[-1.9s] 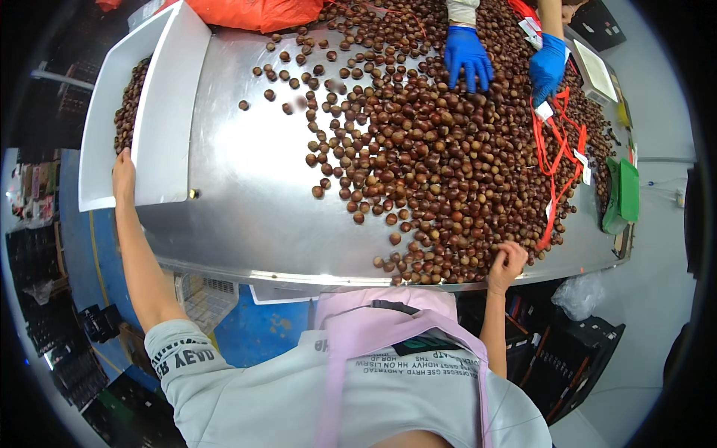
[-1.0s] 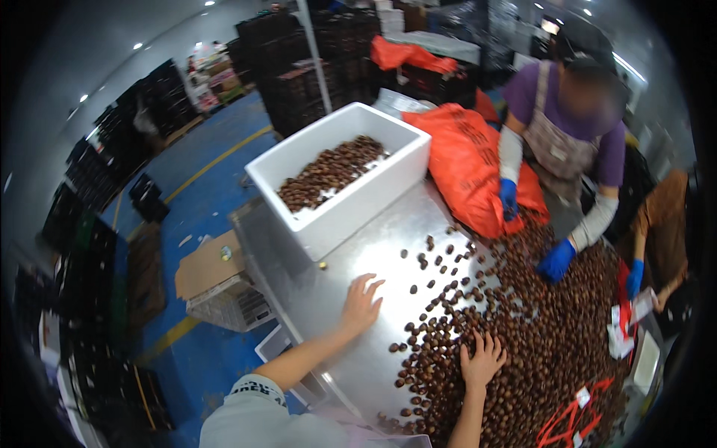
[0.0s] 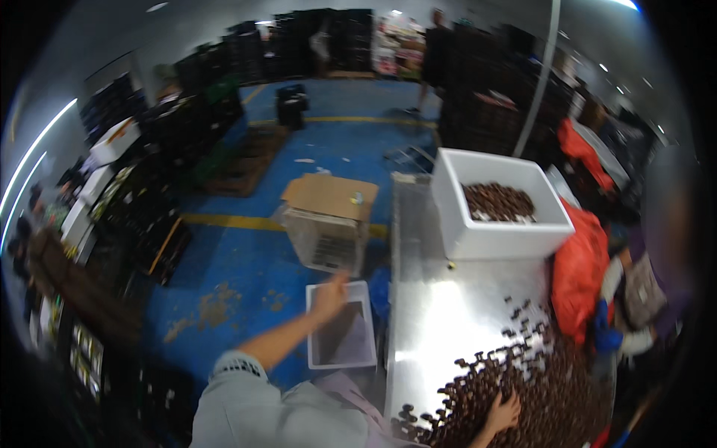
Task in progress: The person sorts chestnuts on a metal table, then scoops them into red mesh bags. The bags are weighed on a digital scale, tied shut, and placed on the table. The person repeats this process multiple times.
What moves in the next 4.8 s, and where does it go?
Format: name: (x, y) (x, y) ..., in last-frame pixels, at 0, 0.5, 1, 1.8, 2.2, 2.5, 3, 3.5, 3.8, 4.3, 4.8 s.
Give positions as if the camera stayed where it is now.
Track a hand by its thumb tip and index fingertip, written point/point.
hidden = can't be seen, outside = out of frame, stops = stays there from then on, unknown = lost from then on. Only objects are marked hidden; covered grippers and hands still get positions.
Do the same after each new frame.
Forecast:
left hand: (343, 280)/(345, 264) (427, 353)/(438, 338) (459, 372)/(468, 359) (469, 436)/(488, 427) (486, 351)/(494, 332) (484, 359)/(496, 342) (483, 366)/(499, 349) (483, 364)/(499, 347) (496, 358)/(505, 346) (551, 378)/(558, 374) (533, 368)/(533, 367)
right hand: (502, 396)/(516, 395) (501, 398)/(515, 395) (507, 406)/(521, 401) (492, 436)/(512, 427) (525, 385)/(541, 379) (512, 402)/(525, 394) (581, 440)/(583, 441) (568, 394)/(572, 394) (540, 423)/(543, 422) (532, 415)/(537, 411) (517, 434)/(521, 431)

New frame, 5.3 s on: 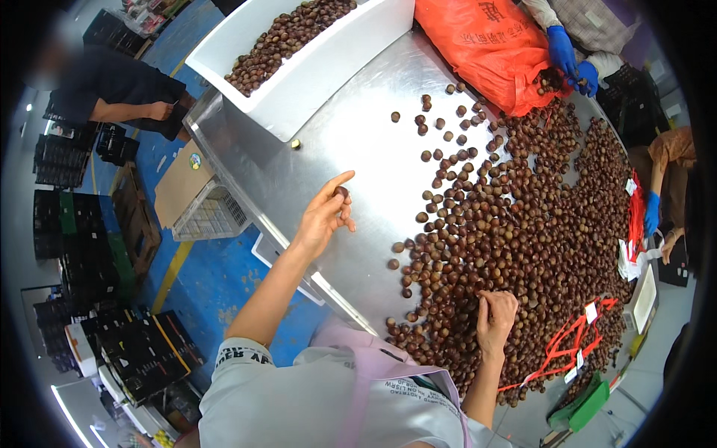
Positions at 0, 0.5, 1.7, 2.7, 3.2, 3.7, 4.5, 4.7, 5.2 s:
red mesh bag with white tag: hidden hidden hidden (563, 337) (563, 337) (559, 334) (504, 386) (506, 389) (508, 367)
left hand: (341, 189)/(354, 176) (311, 68)/(290, 38) (278, 40)/(256, 17) (506, 356)/(525, 338) (500, 356)/(508, 349) (501, 315)/(500, 314) (468, 369)/(464, 368) (476, 369)/(482, 360) (476, 402)/(473, 401)
right hand: (486, 299)/(486, 294) (469, 329)/(471, 325) (480, 345)/(481, 341) (521, 361)/(524, 357) (528, 304)/(533, 295) (546, 342)/(552, 340) (524, 394)/(517, 393) (524, 395)/(518, 393) (467, 411)/(472, 407)

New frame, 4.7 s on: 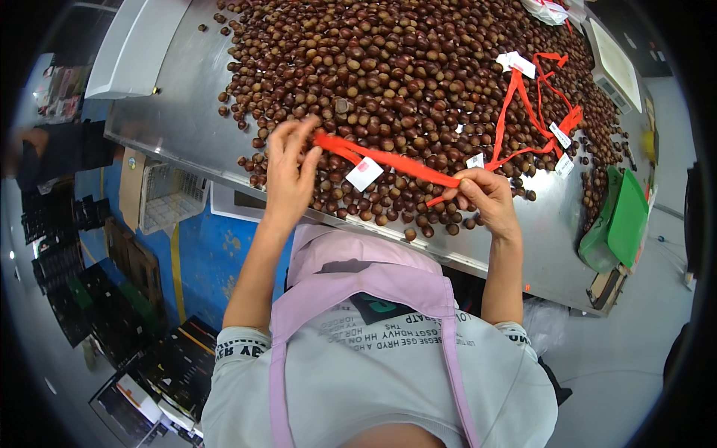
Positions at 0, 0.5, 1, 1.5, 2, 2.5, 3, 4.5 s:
red mesh bag with white tag: (387, 159) (370, 129) (375, 142) (369, 174) (369, 171) (399, 200) (409, 200) (387, 234)
left hand: (316, 148)/(316, 132) (382, 214)/(384, 217) (379, 239)/(377, 236) (361, 236)/(363, 240) (377, 204)/(389, 212) (377, 189)/(370, 202) (372, 191)/(351, 205) (364, 215)/(374, 223)
right hand: (461, 180)/(449, 180) (380, 233)/(386, 227) (388, 219)/(385, 221) (376, 243)/(378, 246) (409, 202)/(405, 201) (424, 174)/(419, 175) (442, 169)/(445, 181) (431, 214)/(430, 215)

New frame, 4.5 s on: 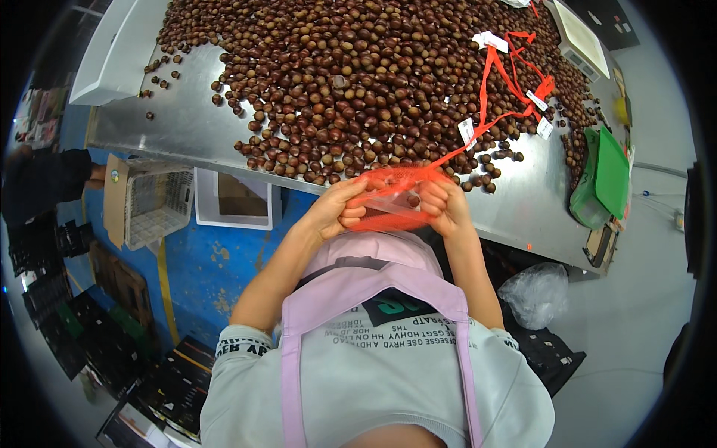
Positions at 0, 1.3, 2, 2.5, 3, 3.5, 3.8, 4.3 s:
red mesh bag with white tag: (394, 197) (390, 104) (389, 72) (392, 55) outside outside (486, 63) (557, 184)
left hand: (370, 182)/(380, 190) (347, 97)/(348, 94) (337, 64)/(343, 64) (358, 38)/(368, 44) (365, 8)/(371, 5) outside (392, 11)/(396, 3) (381, 128)/(384, 129)
right hand: (432, 178)/(432, 177) (426, 103)/(422, 101) (434, 81)/(430, 77) (423, 43)/(414, 47) (445, 10)/(430, 7) (409, 25)/(407, 15) (569, 83)/(554, 87) (561, 175)/(568, 167)

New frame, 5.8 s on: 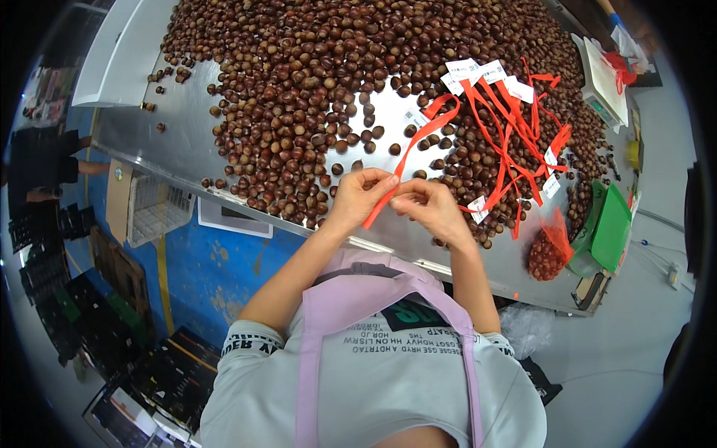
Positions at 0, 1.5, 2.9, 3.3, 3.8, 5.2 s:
red mesh bag with white tag: (412, 146) (397, 158) (399, 158) (403, 167) (405, 176) (404, 214)
left hand: (394, 179)/(397, 184) (329, 151)/(323, 144) (406, 188)/(389, 185) (402, 200)/(403, 199) (387, 191)/(390, 199) (397, 206)/(388, 206)
right hand: (395, 197)/(397, 194) (396, 193)/(395, 191) (406, 187)/(401, 191) (409, 188)/(408, 194) (397, 201)/(405, 195) (434, 190)/(428, 194)

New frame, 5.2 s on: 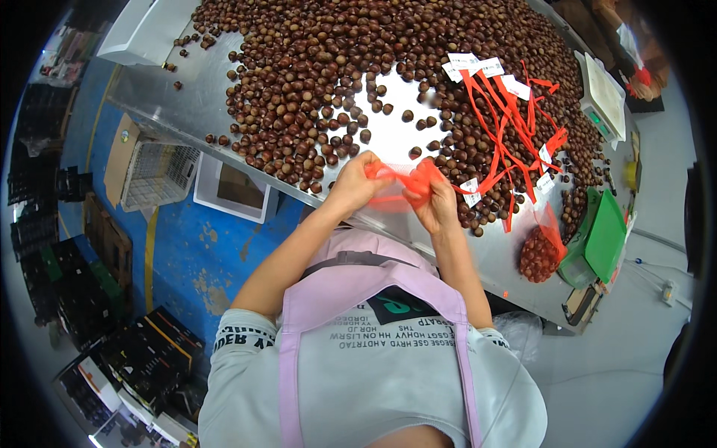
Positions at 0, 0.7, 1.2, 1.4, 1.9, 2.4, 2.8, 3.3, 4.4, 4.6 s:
red mesh bag with white tag: (398, 186) (400, 200) (360, 223) (339, 221) (310, 210) (310, 170) (307, 137) (336, 89) (343, 61) (351, 53)
left hand: (392, 176)/(383, 175) (378, 174)/(380, 177) (330, 199)/(332, 212) (295, 201)/(303, 199) (275, 181)/(291, 181) (284, 146)/(294, 148) (274, 109)/(271, 110) (302, 60)/(302, 62) (316, 21)/(327, 31) (333, 15)/(338, 30)
right hand: (429, 163)/(423, 165) (426, 184)/(429, 191) (381, 195)/(371, 203) (366, 193)/(346, 198) (341, 193)/(324, 192) (343, 155)/(329, 152) (355, 131)/(348, 133) (385, 84)/(373, 85) (392, 35)/(381, 35) (388, 15)/(377, 22)

